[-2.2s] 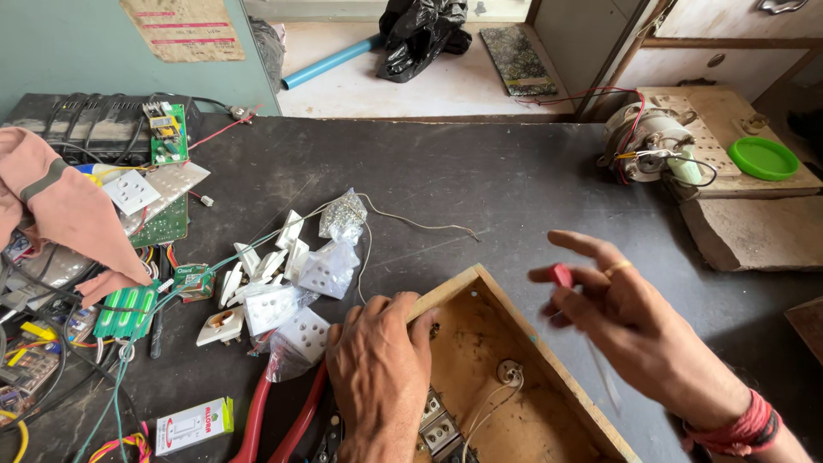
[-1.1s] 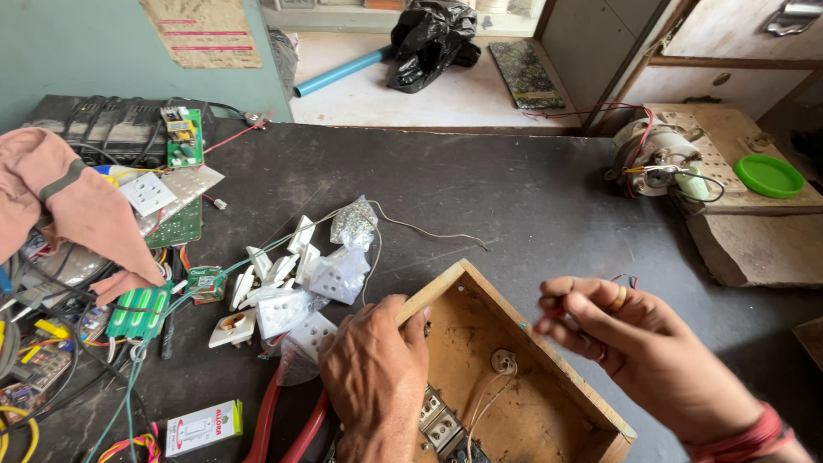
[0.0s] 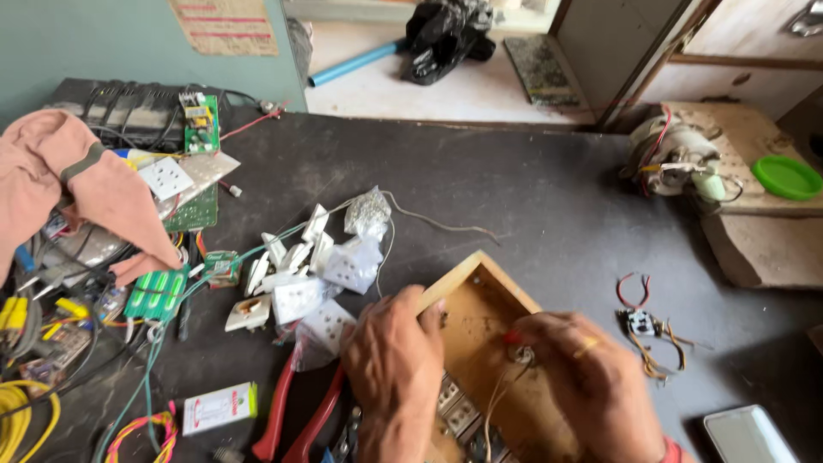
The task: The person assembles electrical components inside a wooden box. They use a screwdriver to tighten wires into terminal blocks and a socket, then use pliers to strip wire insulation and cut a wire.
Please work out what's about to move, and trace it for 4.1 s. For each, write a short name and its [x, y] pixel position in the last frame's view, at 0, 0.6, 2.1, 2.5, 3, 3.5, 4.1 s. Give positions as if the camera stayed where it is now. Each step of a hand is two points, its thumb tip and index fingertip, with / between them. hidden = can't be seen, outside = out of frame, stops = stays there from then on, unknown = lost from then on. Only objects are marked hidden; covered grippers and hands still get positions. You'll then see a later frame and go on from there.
wooden switchboard box: [502, 373] [503, 369] [526, 353] [506, 298] [390, 331] [451, 355] [461, 362]
red-handled screwdriver: [534, 342] [588, 336] hidden [613, 369] [568, 366] [519, 362] [475, 367]
cream bulb holder socket: [521, 352] [521, 352] [556, 333] [487, 328] [409, 322] [425, 335] [424, 337]
left hand: [432, 312]/[418, 307] [433, 304]/[417, 303] [444, 278]/[419, 266] [625, 349]/[567, 268] [327, 306]/[332, 280] [397, 325]/[393, 303] [405, 294]/[391, 325]
right hand: [543, 353]/[530, 332] [544, 351]/[531, 332] [594, 333]/[570, 313] [570, 356]/[573, 326] [517, 368]/[498, 339] [501, 378]/[479, 360] [504, 388]/[486, 370]

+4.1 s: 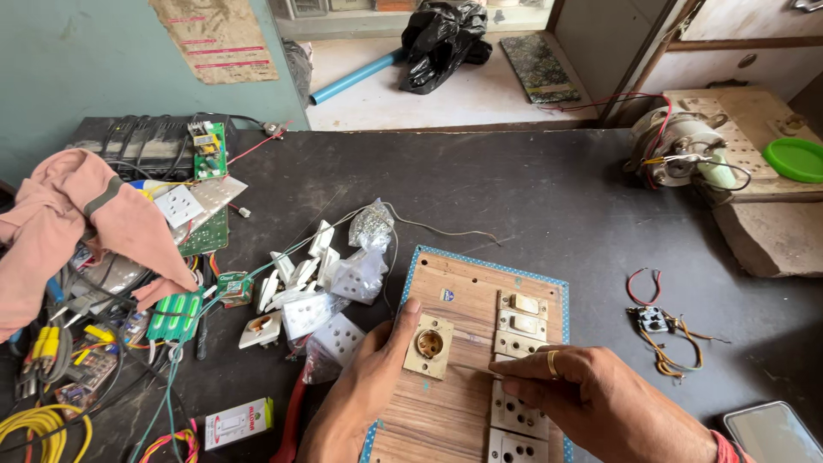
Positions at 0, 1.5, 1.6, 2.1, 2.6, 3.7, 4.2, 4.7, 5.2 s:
wooden switchboard box: [473, 367] [466, 355] [467, 354] [469, 351] [472, 345] [477, 333] [482, 332] [484, 325] [488, 326]
red-handled screwdriver: [486, 372] [466, 380] [464, 380] [464, 376] [465, 371] [461, 365] stops
cream bulb holder socket: [430, 345] [420, 331] [421, 332] [423, 330] [423, 326] [429, 319] [435, 316] [442, 313] [445, 316]
left hand: [412, 303]/[403, 332] [396, 298]/[401, 324] [397, 299]/[400, 322] [397, 300]/[399, 336] [398, 293]/[393, 321] [401, 293]/[393, 327] [402, 290]/[391, 327] [409, 293]/[394, 331] [411, 301]/[402, 334]
right hand: [515, 392]/[497, 374] [496, 421]/[479, 383] [488, 421]/[476, 382] [477, 413]/[468, 376] [490, 406]/[484, 379] [489, 405]/[475, 374] [478, 411]/[460, 375] [492, 409]/[465, 364] [495, 406]/[469, 360]

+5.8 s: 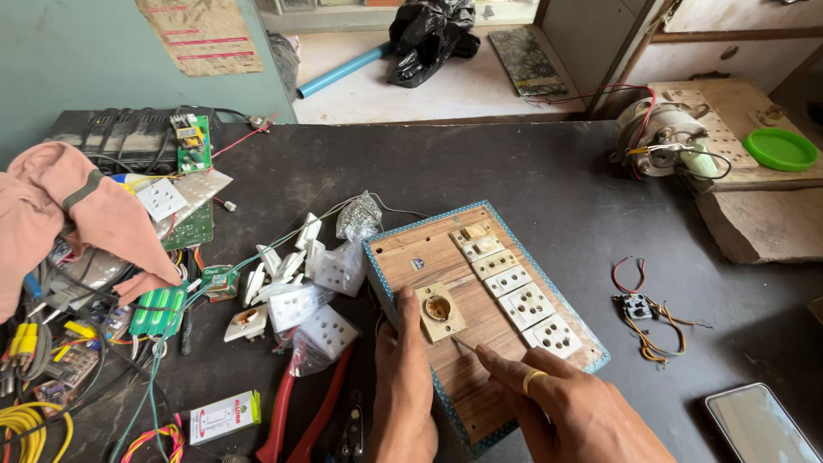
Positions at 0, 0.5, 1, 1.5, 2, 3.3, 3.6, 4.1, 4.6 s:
wooden switchboard box: [478, 316] [479, 312] [476, 311] [474, 315] [474, 314] [479, 317] [489, 324] [508, 345] [503, 350]
red-handled screwdriver: [472, 349] [472, 342] [469, 338] [463, 344] [459, 342] [476, 352] [507, 321] [505, 318] [511, 360]
cream bulb holder socket: [438, 310] [434, 307] [431, 305] [428, 307] [430, 306] [431, 306] [447, 310] [477, 321] [452, 327]
left hand: [406, 291]/[390, 328] [403, 295]/[382, 338] [403, 289]/[388, 327] [402, 287]/[387, 324] [404, 290]/[390, 324] [400, 273]/[391, 313] [403, 288]/[398, 303] [425, 296]/[410, 325] [406, 292]/[418, 323]
right hand: [517, 396]/[484, 348] [502, 391]/[483, 347] [487, 381]/[473, 349] [486, 384]/[467, 349] [492, 394]/[465, 345] [487, 368]/[474, 347] [460, 361]/[501, 295] [458, 354]/[487, 326] [542, 387]/[526, 366]

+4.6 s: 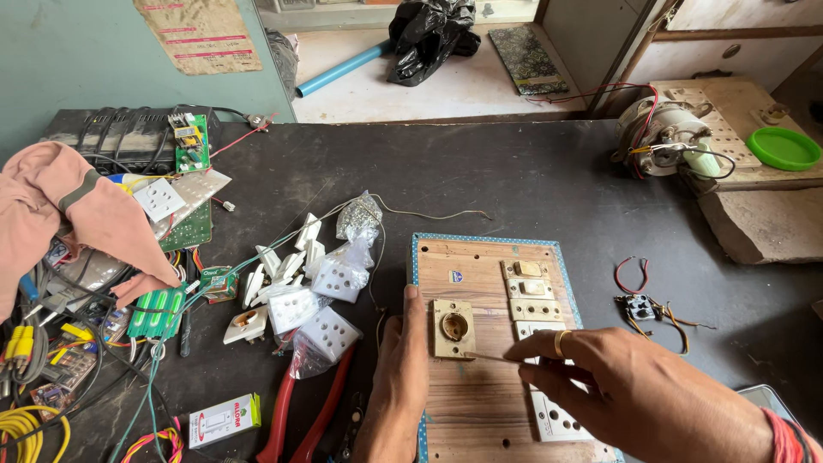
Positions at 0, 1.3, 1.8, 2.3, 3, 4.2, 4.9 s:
wooden switchboard box: [504, 351] [484, 321] [491, 323] [491, 336] [482, 352] [483, 364] [484, 368]
red-handled screwdriver: [512, 361] [454, 353] [465, 347] [490, 363] [488, 334] [497, 331] [499, 339]
cream bulb holder socket: [453, 328] [438, 311] [442, 310] [449, 319] [437, 323] [438, 332] [439, 340]
left hand: [406, 292]/[418, 323] [388, 297]/[379, 305] [393, 301]/[403, 314] [401, 296]/[398, 313] [400, 282]/[403, 299] [408, 285]/[409, 297] [415, 293]/[409, 305]
right hand: [544, 389]/[527, 368] [482, 389]/[463, 346] [483, 363]/[471, 345] [496, 373]/[485, 354] [506, 355]/[487, 335] [538, 350]/[509, 324] [517, 355]/[496, 337]

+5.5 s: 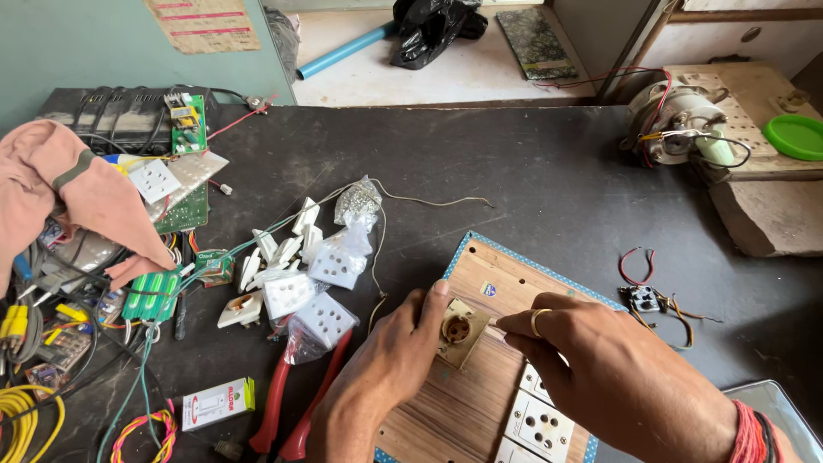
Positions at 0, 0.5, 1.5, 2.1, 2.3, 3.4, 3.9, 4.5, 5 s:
red-handled screwdriver: [499, 328] [517, 330] [518, 330] [550, 306] [525, 292] [613, 248] [496, 305] [535, 335] [500, 335]
cream bulb holder socket: [458, 331] [453, 332] [426, 318] [443, 350] [445, 328] [649, 249] [659, 250] stops
left hand: [436, 284]/[431, 307] [483, 365]/[414, 266] [434, 298]/[424, 324] [455, 386]/[446, 346] [465, 363]/[448, 322] [441, 376]/[401, 319] [447, 373]/[430, 314] [457, 355]/[451, 317] [453, 342]/[445, 322]
right hand: [521, 354]/[505, 338] [516, 342]/[511, 332] [527, 342]/[511, 332] [510, 309]/[517, 301] [505, 307]/[504, 314] [596, 275]/[580, 252] [470, 322]/[480, 303] [542, 356]/[533, 334] [519, 365]/[500, 343]

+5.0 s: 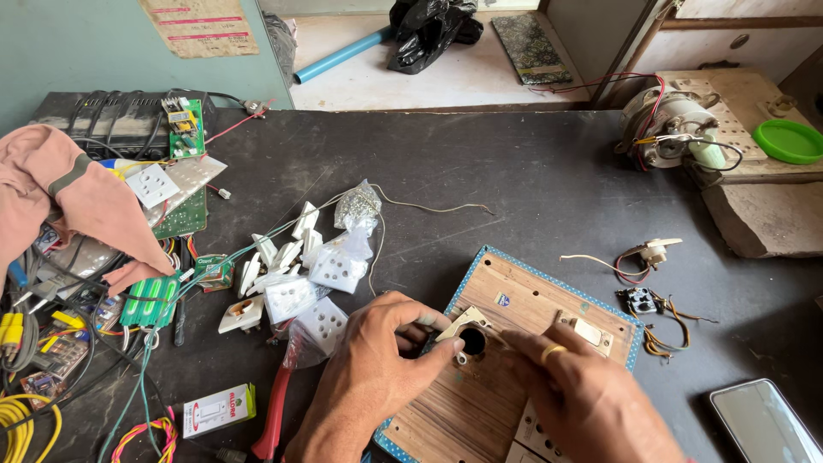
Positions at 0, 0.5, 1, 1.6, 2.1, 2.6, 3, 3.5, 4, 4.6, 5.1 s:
red-handled screwdriver: [500, 338] [481, 329] [481, 295] [507, 314] [501, 245] [553, 307] [507, 318] [501, 325] [513, 317] [635, 273] [636, 267]
broken cream socket plate piece: [464, 319] [461, 314] [487, 318] [478, 316] [541, 296] [604, 278] stops
left hand: [454, 345]/[445, 326] [451, 346]/[441, 315] [452, 345]/[429, 317] [471, 320]/[443, 290] [504, 395]/[447, 296] [503, 399]/[440, 304] [505, 395]/[434, 303] [501, 398]/[432, 300] [502, 402]/[438, 310] [493, 402]/[433, 312] [301, 398]/[270, 381]
right hand: [520, 367]/[500, 345] [494, 364]/[485, 312] [488, 302]/[504, 296] [489, 336]/[498, 307] [473, 270]/[487, 267] [525, 316]/[542, 297] [504, 336]/[484, 310] [504, 339]/[482, 308] [504, 332]/[487, 296] [628, 275]/[632, 264] [619, 270]/[628, 257]

